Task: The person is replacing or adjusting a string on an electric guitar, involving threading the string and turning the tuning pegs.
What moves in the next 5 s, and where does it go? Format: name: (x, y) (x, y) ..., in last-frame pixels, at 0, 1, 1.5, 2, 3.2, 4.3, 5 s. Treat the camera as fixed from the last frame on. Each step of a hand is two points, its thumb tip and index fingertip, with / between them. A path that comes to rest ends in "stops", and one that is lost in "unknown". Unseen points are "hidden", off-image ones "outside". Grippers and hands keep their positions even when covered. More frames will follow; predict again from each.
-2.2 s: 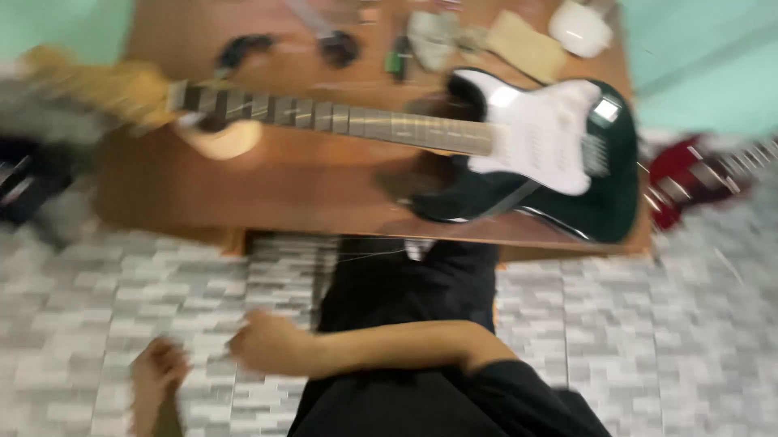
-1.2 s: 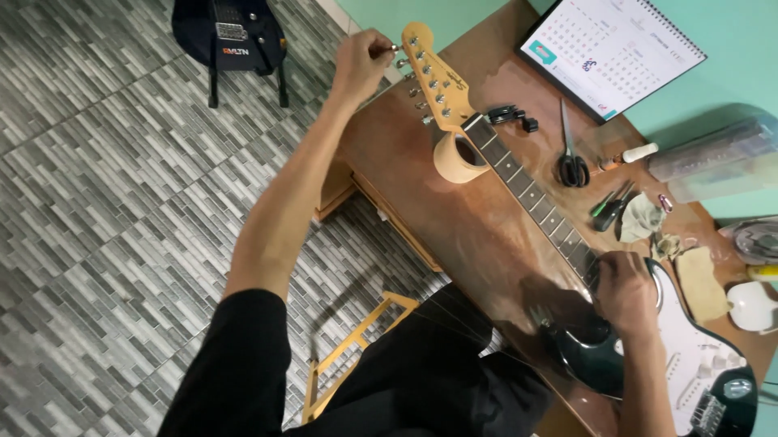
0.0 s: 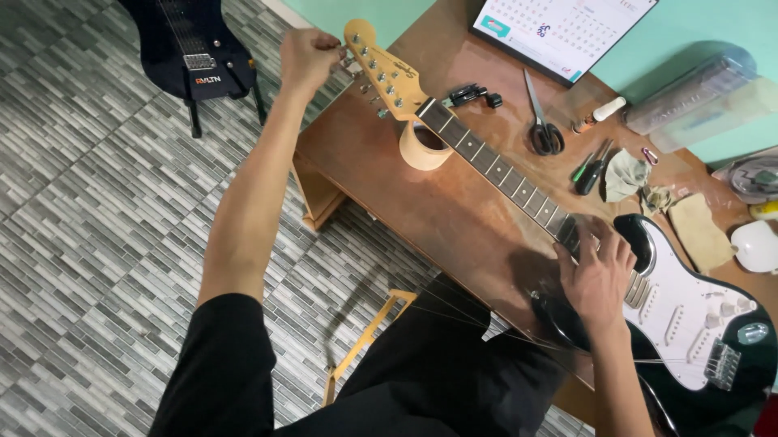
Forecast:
right hand: (557, 244)/(580, 216) (563, 249)/(611, 234) (591, 266)/(625, 243) (605, 300)/(604, 287) (594, 267)/(618, 244) stops

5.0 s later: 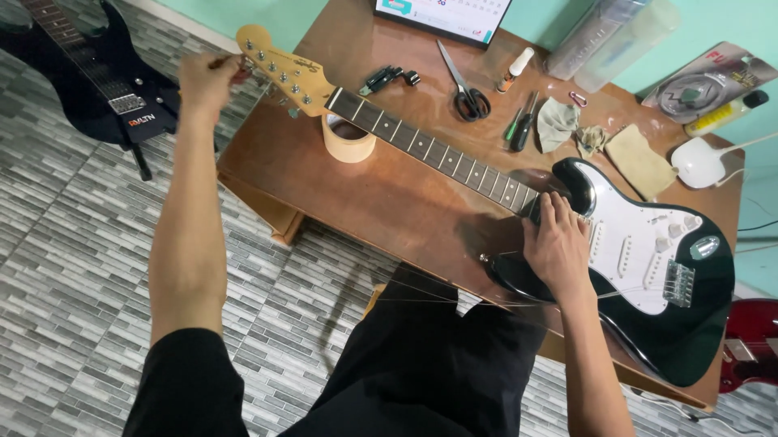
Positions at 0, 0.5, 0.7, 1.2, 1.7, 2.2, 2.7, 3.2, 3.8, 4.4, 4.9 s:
left hand: (238, 57)/(240, 67) (238, 61)/(243, 62) (226, 42)/(241, 71) (230, 54)/(240, 61) (233, 53)/(239, 59) (223, 46)/(241, 70) (236, 53)/(245, 64) stops

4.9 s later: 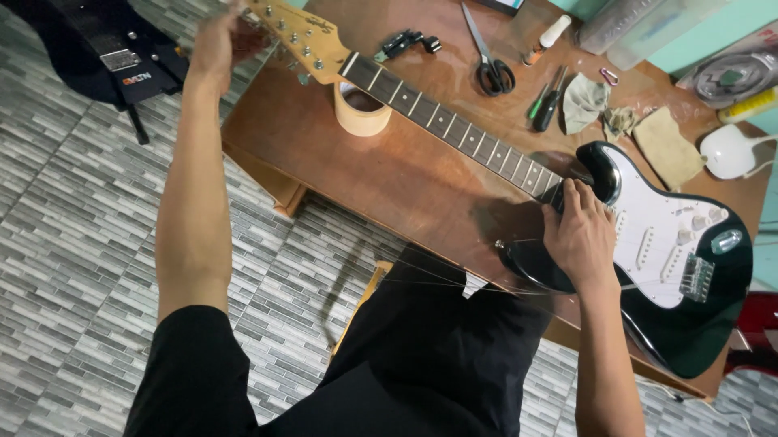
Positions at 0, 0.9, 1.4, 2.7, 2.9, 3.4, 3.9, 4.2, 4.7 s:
left hand: (240, 5)/(247, 15) (226, 2)/outside outside/(236, 4) (240, 8)/(243, 6) (240, 3)/(236, 40) (232, 15)/(234, 37) (231, 15)/(234, 14) (243, 9)/(248, 20) (234, 15)/(230, 35)

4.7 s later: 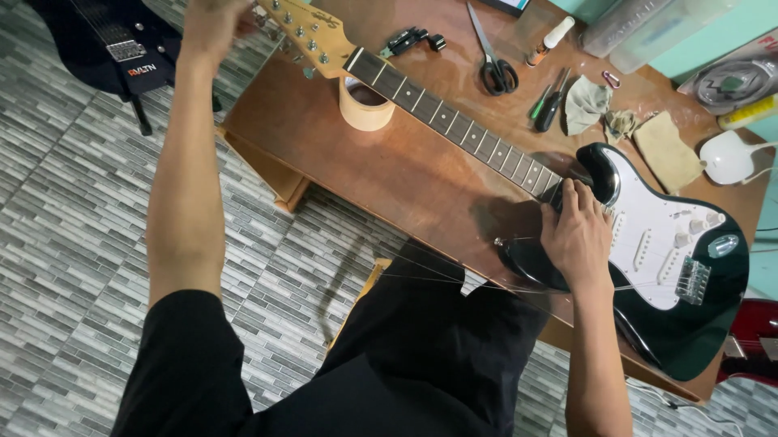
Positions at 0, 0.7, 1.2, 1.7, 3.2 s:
left hand: (242, 14)/(238, 33) (247, 5)/(250, 13) (245, 9)/(245, 15) (247, 4)/(251, 13) (247, 13)/(252, 21)

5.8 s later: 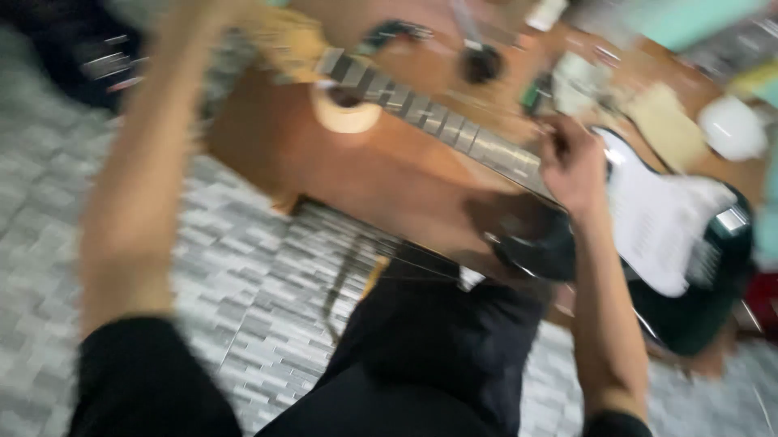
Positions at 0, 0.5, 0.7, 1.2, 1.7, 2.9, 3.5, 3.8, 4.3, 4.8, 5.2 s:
thin steel guitar string: (535, 131) (582, 202) (533, 251) (446, 303) (514, 328) (528, 329) (495, 315) (480, 311) (464, 304) (468, 314) (524, 320)
right hand: (544, 134)/(539, 128) (572, 218)/(565, 217) (460, 277)/(453, 281) (427, 380)/(431, 342) (493, 358)/(499, 339) (522, 346)/(532, 332) (493, 322)/(491, 305) (472, 317)/(473, 310) (467, 312)/(468, 313) (472, 320)/(471, 323) (538, 323)/(531, 324)

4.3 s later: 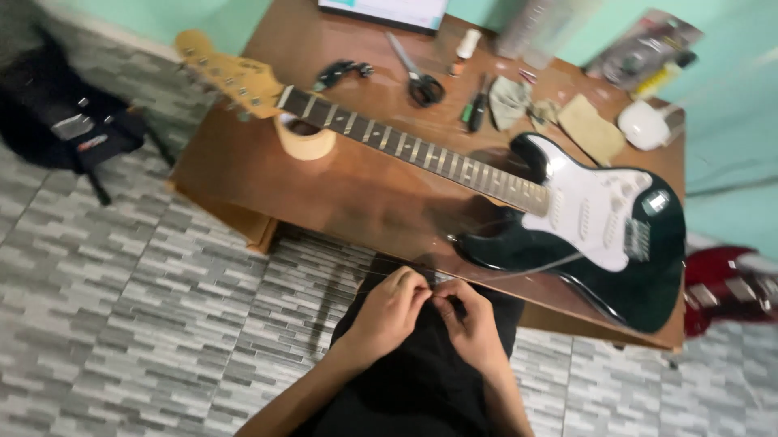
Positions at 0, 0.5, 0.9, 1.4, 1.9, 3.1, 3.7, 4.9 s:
thin steel guitar string: (433, 291) (438, 301) (483, 291) (493, 298) (485, 300) (497, 311) (505, 316) (506, 323)
left hand: (428, 293)/(423, 295) (434, 298)/(435, 308) (475, 287)/(474, 290) (483, 297)/(492, 294) (473, 307)/(475, 292) (493, 315)/(495, 310) (493, 320)/(503, 312) (500, 329)/(507, 319)
right hand: (437, 299)/(437, 300) (442, 304)/(441, 307) (495, 291)/(489, 293) (498, 301)/(494, 300) (498, 306)/(492, 305) (507, 309)/(496, 310) (509, 319)/(509, 325) (519, 322)/(518, 333)

